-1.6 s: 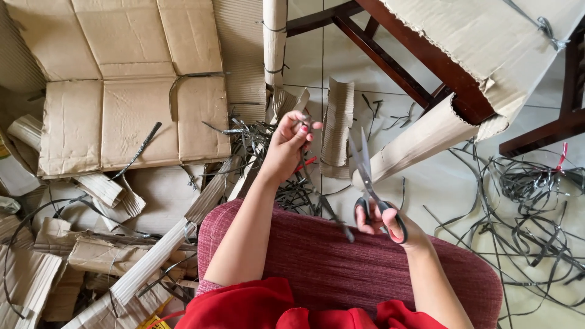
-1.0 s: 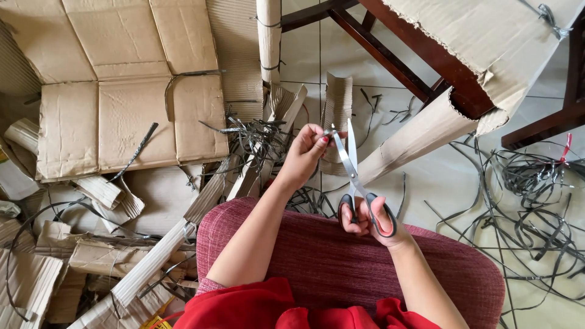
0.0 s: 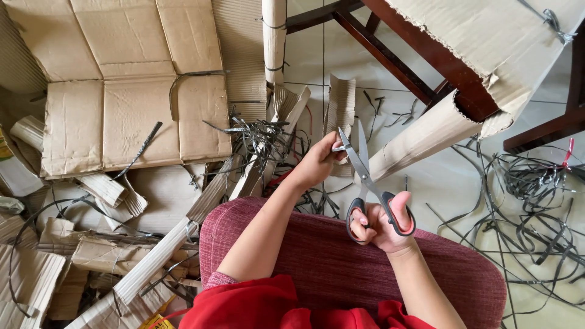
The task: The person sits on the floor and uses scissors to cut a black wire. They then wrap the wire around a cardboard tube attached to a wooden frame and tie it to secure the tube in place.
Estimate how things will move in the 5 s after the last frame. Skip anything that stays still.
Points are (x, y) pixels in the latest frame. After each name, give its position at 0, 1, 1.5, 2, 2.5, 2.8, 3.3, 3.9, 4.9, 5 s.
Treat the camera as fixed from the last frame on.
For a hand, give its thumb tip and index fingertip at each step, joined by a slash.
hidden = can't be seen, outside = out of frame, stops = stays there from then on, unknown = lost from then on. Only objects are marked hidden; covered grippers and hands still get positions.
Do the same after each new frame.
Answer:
scissors with black and red handles: (367, 183) (365, 180) (362, 183) (359, 186) (366, 202) (351, 201) (342, 199) hidden hidden hidden
short black plastic strap: (340, 149) (347, 161) (342, 159) (339, 158) (321, 149) (329, 143) (353, 154) (353, 152) (349, 169) (348, 169)
long black plastic strap: hidden hidden hidden hidden hidden (336, 167) (359, 170) (358, 184) (371, 205) (378, 211)
left hand: (339, 152)/(338, 153) (347, 167)/(351, 171) (343, 164)/(348, 168) (336, 161)/(341, 165) (318, 146)/(320, 145) (331, 136)/(331, 140) (357, 144)/(357, 146) (360, 156)/(358, 153) (378, 175)/(370, 167) (380, 177)/(367, 172)
right hand: (411, 195)/(364, 223) (400, 193)/(360, 221) (392, 196)/(360, 223) (391, 198)/(359, 226) (353, 205)/(367, 216) (338, 203)/(351, 215) (350, 195)/(355, 191) (359, 199)/(355, 194) (360, 204)/(359, 228) (364, 201)/(357, 219)

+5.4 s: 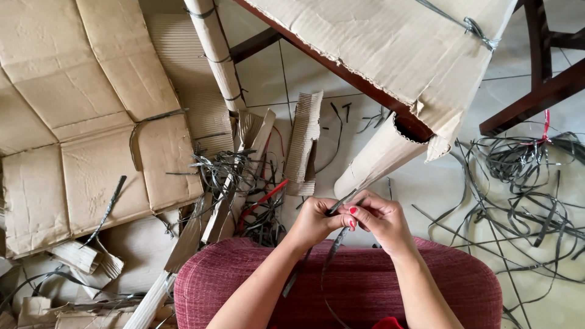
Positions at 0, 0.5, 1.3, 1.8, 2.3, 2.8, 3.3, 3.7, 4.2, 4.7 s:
long black plastic strap: (336, 240) (349, 231) (353, 228) (352, 231) (352, 227) (352, 231) (351, 232) (336, 236) (334, 234) (326, 237)
left hand: (364, 221)/(353, 216) (362, 206)/(356, 204) (365, 206)/(362, 192) (360, 214)/(359, 206) (356, 209)/(353, 206) (358, 209)/(351, 207) (362, 213)/(357, 203) (365, 215)/(357, 209) (367, 218)/(358, 203) (361, 218)/(354, 206)
right hand: (349, 205)/(347, 213) (345, 219)/(358, 221) (363, 212)/(362, 216) (361, 209)/(358, 219) (358, 213)/(357, 217) (361, 207)/(361, 207) (363, 205)/(361, 207) (363, 204)/(361, 210) (361, 213)/(361, 212) (357, 218)/(359, 214)

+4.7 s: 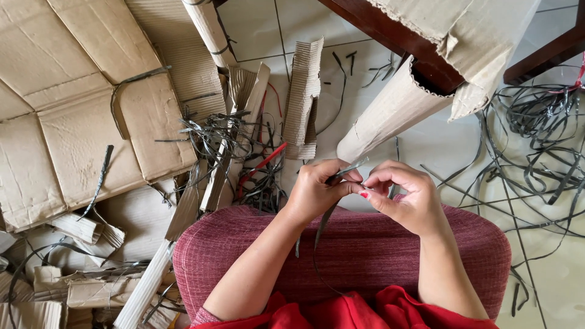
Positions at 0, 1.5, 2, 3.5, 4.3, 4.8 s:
long black plastic strap: (327, 214) (328, 217) (332, 210) (372, 180) (375, 175) (352, 200)
left hand: (367, 192)/(360, 178) (370, 185)/(365, 178) (367, 177)/(365, 173) (369, 176)/(367, 175) (374, 182)/(370, 175) (371, 178)/(366, 171)
right hand: (363, 193)/(365, 188) (378, 176)/(377, 177) (372, 176)/(373, 175) (379, 183)/(381, 185) (384, 176)/(382, 176) (375, 178)/(375, 178)

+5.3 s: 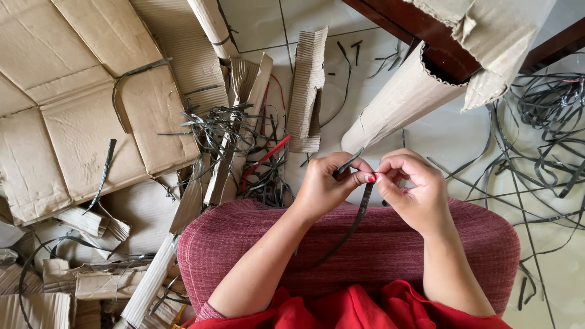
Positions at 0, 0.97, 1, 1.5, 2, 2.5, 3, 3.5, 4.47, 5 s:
short black plastic strap: (335, 173) (300, 161) (300, 162) (307, 163) (295, 162) (312, 163) (327, 173) (335, 170) (360, 238) (364, 239)
long black plastic strap: (366, 196) (352, 169) (353, 170) (377, 173) (364, 168) (401, 154) (374, 178) (445, 157) (372, 177) (405, 155)
thin black strap offcut: (404, 139) (404, 139) (404, 139) (404, 139) (404, 139) (404, 139) (404, 139) (404, 139) (404, 139) (424, 150)
left hand: (376, 174)/(370, 170) (313, 132)/(316, 136) (312, 133)/(315, 136) (338, 145)/(341, 153) (304, 128)/(315, 139) (338, 157)/(339, 164) (359, 170)/(356, 178) (354, 178)/(360, 165) (367, 246)/(369, 248) (369, 246)/(370, 248)
right hand: (377, 173)/(377, 174) (376, 179)/(377, 175) (374, 178)/(376, 183) (427, 143)/(432, 169) (372, 194)/(381, 202) (474, 147)/(454, 172) (372, 182)/(370, 190) (439, 158)/(431, 165) (399, 154)/(412, 157) (421, 138)/(422, 139)

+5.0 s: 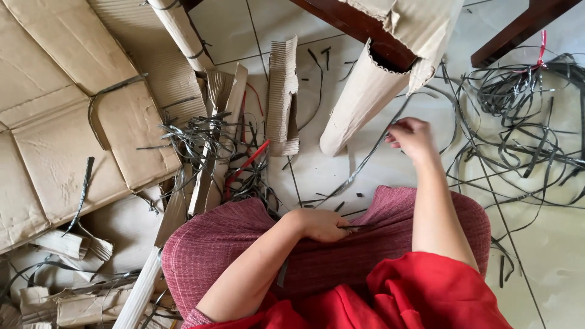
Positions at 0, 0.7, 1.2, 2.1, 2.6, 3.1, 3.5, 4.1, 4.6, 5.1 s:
short black plastic strap: (346, 228) (336, 182) (321, 165) (304, 162) (307, 162) (307, 169) (304, 161) (347, 179) (324, 151) (333, 160)
long black plastic strap: (378, 146) (420, 146) (345, 164) (406, 174) (371, 145) (359, 166) (404, 142) (522, 147) hidden hidden
left hand: (351, 233)/(353, 237) (345, 187)/(346, 191) (344, 166)/(336, 188) (322, 167)/(321, 174) (328, 156)/(337, 170) (336, 174)/(342, 148) (327, 167)/(329, 146) (344, 176)/(360, 192) (321, 161)/(327, 154) (343, 166)/(343, 160)
right hand: (391, 129)/(392, 130) (457, 108)/(454, 106) (330, 196)/(331, 156) (428, 118)/(410, 126) (355, 157)/(355, 163) (364, 152)/(369, 172) (416, 135)/(419, 151) (515, 128)/(518, 140) (374, 171)/(371, 176) (335, 159)/(336, 155)

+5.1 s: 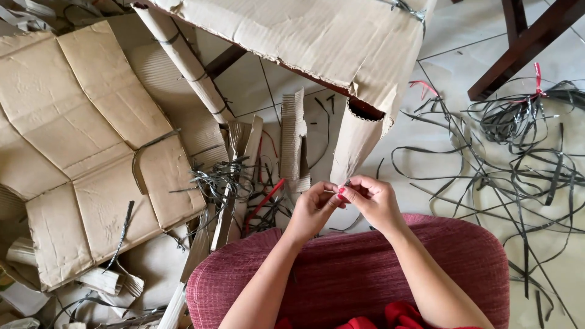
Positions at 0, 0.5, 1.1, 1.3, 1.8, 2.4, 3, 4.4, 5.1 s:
right hand: (336, 191)/(337, 187) (340, 195)/(345, 200) stops

